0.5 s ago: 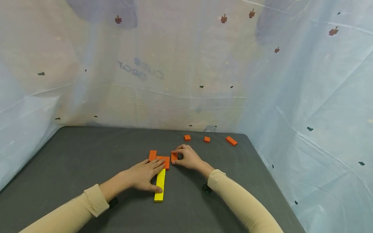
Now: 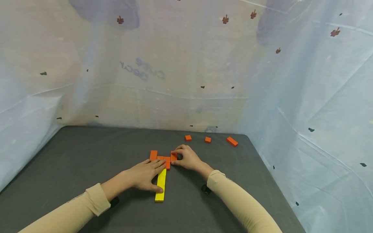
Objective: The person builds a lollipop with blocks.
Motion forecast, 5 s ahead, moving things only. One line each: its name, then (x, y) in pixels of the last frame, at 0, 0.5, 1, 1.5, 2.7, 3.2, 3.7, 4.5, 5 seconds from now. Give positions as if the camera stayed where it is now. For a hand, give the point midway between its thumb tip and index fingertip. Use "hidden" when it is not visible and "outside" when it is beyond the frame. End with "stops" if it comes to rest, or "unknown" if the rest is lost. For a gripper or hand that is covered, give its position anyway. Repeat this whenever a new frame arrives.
small orange square block: (188, 138) (188, 138) (188, 138) (188, 137) (186, 146) (175, 146) (163, 149) (160, 154) (160, 154)
right hand: (169, 158) (170, 158) (180, 145) (186, 138) (183, 147) (172, 147) (161, 151) stops

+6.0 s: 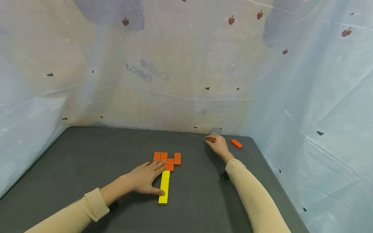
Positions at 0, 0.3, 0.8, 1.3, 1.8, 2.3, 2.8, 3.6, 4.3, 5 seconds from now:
small orange square block: (212, 140) (212, 141) (212, 141) (208, 141) (196, 141) (182, 147) (173, 152) (171, 156) stops
right hand: (203, 139) (208, 141) (210, 142) (205, 142) (193, 142) (179, 148) (171, 153) (168, 156) (171, 154) (203, 149)

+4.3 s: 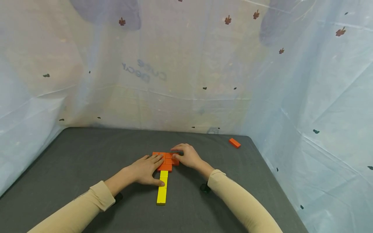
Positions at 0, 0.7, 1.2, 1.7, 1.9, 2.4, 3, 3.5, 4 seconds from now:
orange rectangular block: (235, 143) (235, 143) (235, 143) (234, 142) (234, 142) (234, 142) (230, 142) (214, 142) (194, 143)
right hand: (169, 154) (201, 149) (224, 147) (234, 143) (236, 143) (236, 144) (231, 143) (214, 143) (194, 144)

